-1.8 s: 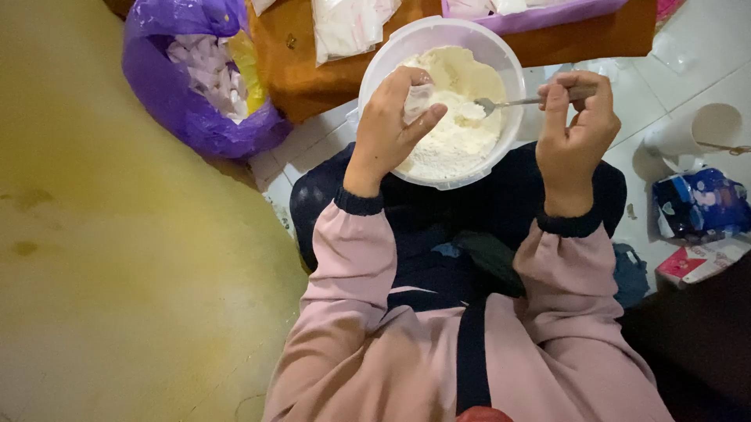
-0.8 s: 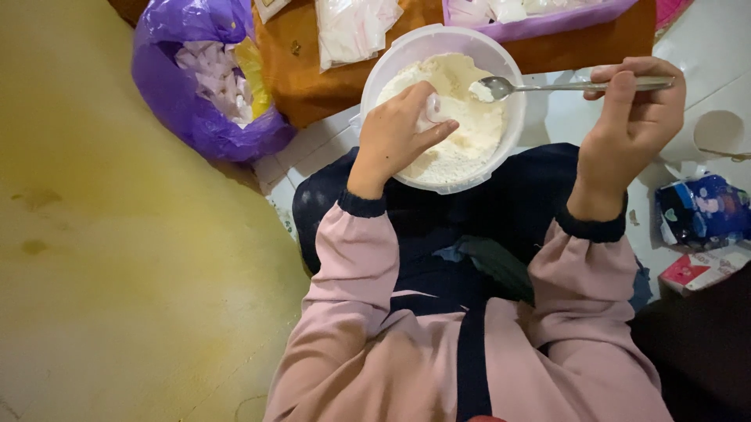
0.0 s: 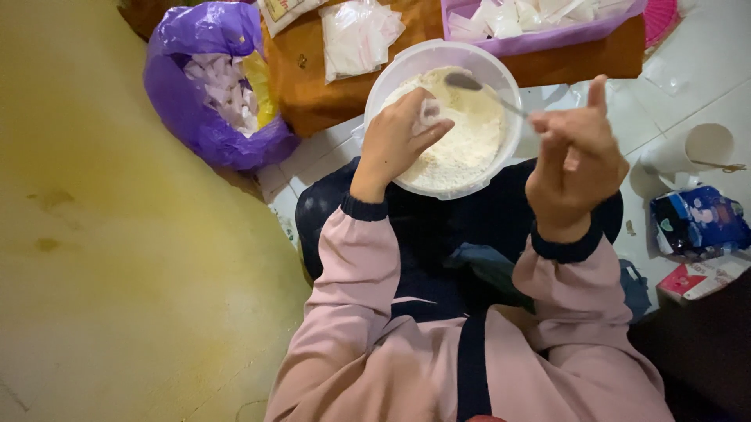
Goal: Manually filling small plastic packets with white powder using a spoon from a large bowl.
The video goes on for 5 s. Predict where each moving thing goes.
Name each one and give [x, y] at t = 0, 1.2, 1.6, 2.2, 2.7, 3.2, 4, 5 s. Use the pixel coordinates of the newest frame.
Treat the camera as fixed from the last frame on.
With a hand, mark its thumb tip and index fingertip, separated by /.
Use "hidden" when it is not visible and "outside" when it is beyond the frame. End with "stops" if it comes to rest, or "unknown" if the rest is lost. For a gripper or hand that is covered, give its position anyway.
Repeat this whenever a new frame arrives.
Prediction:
long metal spoon: [512, 108] [485, 98] stops
right hand: [553, 133]/[554, 124] [503, 89]/[495, 85] stops

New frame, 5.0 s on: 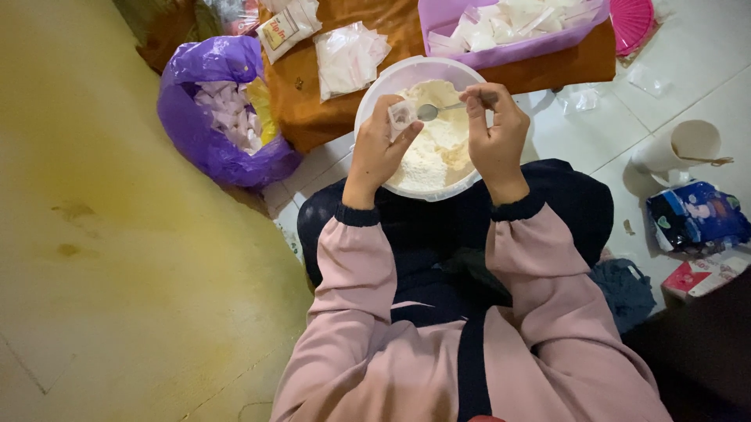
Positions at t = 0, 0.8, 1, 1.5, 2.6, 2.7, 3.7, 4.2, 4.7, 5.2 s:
long metal spoon: [455, 105] [481, 117] [474, 115] [487, 115] [519, 108] [518, 108] [496, 123] [490, 137] [509, 135] [517, 133]
left hand: [422, 122]/[405, 109] [411, 121]/[399, 110] [412, 120]/[400, 110] [416, 121]/[402, 106] [435, 134]/[412, 115] [437, 134]/[412, 118] [419, 118]/[412, 118] [431, 127]/[414, 119] [426, 126]/[404, 127] [424, 125]/[404, 127]
right hand: [473, 93]/[467, 91] [489, 122]/[486, 121] [483, 118]/[477, 116] [500, 105]/[500, 106] [558, 97]/[562, 95] [558, 97]/[562, 95] [516, 136]/[516, 140] [498, 134]/[493, 133] [532, 127]/[528, 128] [548, 123]/[551, 121]

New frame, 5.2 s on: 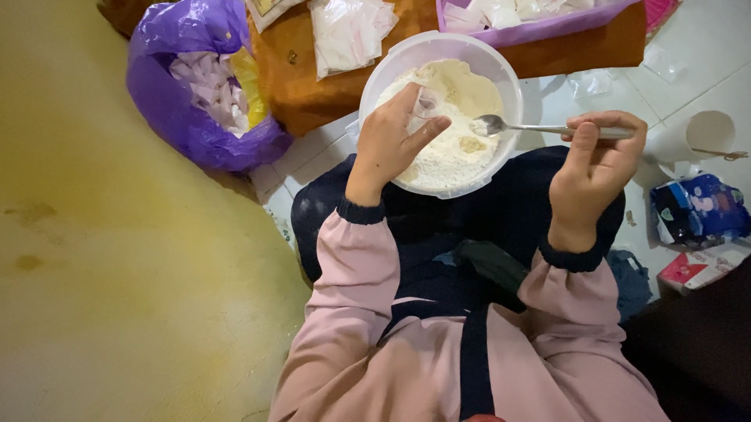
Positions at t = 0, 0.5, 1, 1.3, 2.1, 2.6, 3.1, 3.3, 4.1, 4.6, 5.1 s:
long metal spoon: [552, 129] [571, 120] [512, 126] [504, 129] [516, 121] [511, 126] [553, 119] [557, 120] [506, 128] [516, 108] [509, 111]
left hand: [447, 117]/[420, 116] [452, 121]/[422, 116] [455, 129]/[430, 113] [451, 124]/[425, 115] [436, 124]/[419, 101] [440, 124]/[422, 105] [443, 124]/[425, 110] [448, 124]/[430, 106] [453, 126]/[427, 109] [444, 125]/[433, 97] [440, 118]/[432, 96]
right hand: [590, 119]/[594, 118] [624, 111]/[627, 112] [547, 138]/[552, 134] [540, 169]/[539, 169] [532, 121]/[531, 121] [524, 117]/[527, 117] [594, 105]/[597, 104] [605, 103]/[605, 105] [549, 164]/[547, 163] [524, 116]/[517, 110] [517, 115]/[507, 113]

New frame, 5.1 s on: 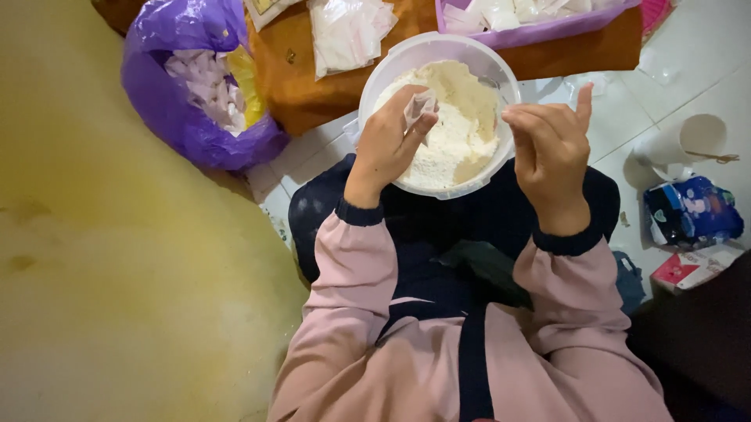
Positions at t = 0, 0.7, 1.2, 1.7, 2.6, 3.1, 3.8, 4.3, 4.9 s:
long metal spoon: [506, 110] [532, 119] [541, 120] [529, 122] [559, 117] [508, 132] [477, 96] [470, 102] [476, 106]
small clear plastic packet: [420, 108] [420, 108] [421, 109] [423, 108] [430, 113] [435, 116] [423, 102] [428, 104] [430, 102]
left hand: [437, 117]/[429, 94] [445, 123]/[425, 108] [446, 124]/[427, 109] [444, 122]/[427, 105] [451, 125]/[428, 102] [453, 134]/[431, 112] [447, 115]/[427, 102] [454, 123]/[426, 110] [455, 123]/[423, 111]
right hand: [513, 114]/[503, 112] [560, 113]/[555, 107] [570, 123]/[581, 117] [547, 118]/[555, 114] [605, 116]/[614, 104] [544, 145]/[546, 132] [506, 97]/[497, 95] [492, 98]/[487, 95] [497, 100]/[493, 94]

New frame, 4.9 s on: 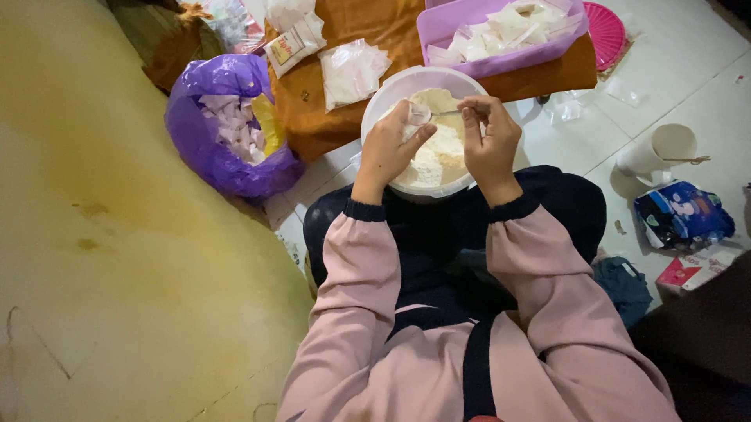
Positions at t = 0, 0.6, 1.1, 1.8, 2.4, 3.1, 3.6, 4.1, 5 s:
long metal spoon: [453, 113] [450, 112] [448, 114] [447, 115] [451, 118] [450, 118] [453, 116] [487, 111] [481, 127]
small clear plastic packet: [418, 115] [410, 114] [410, 114] [410, 114] [405, 115] [399, 116] [401, 116] stops
left hand: [438, 128]/[413, 124] [428, 120]/[417, 108] [430, 120]/[416, 106] [433, 121]/[415, 109] [416, 116]/[418, 112] [405, 118]/[416, 110] [415, 125]/[412, 114] [425, 125]/[409, 109] [423, 125]/[411, 112]
right hand: [469, 106]/[465, 102] [465, 105]/[462, 102] [462, 105]/[461, 100] [460, 105]/[459, 100] [463, 107]/[463, 104] [465, 108]/[464, 105] [471, 103]/[470, 103] [519, 100]/[523, 99] [490, 115]/[497, 112]

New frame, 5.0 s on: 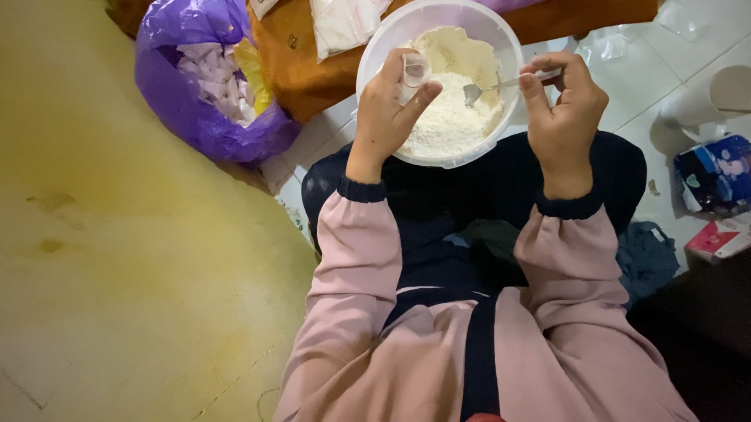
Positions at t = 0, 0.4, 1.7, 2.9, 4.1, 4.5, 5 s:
long metal spoon: [510, 83] [538, 75] [548, 63] [522, 96] stops
small clear plastic packet: [413, 71] [415, 73] [432, 82] [423, 75] stops
left hand: [436, 85]/[421, 64] [436, 85]/[420, 68] [452, 97]/[427, 78] [444, 91]/[424, 84] stops
right hand: [524, 68]/[533, 62] [569, 60]/[575, 60] [603, 46]/[615, 44] [566, 92]/[570, 89] [551, 95]/[561, 93] stops

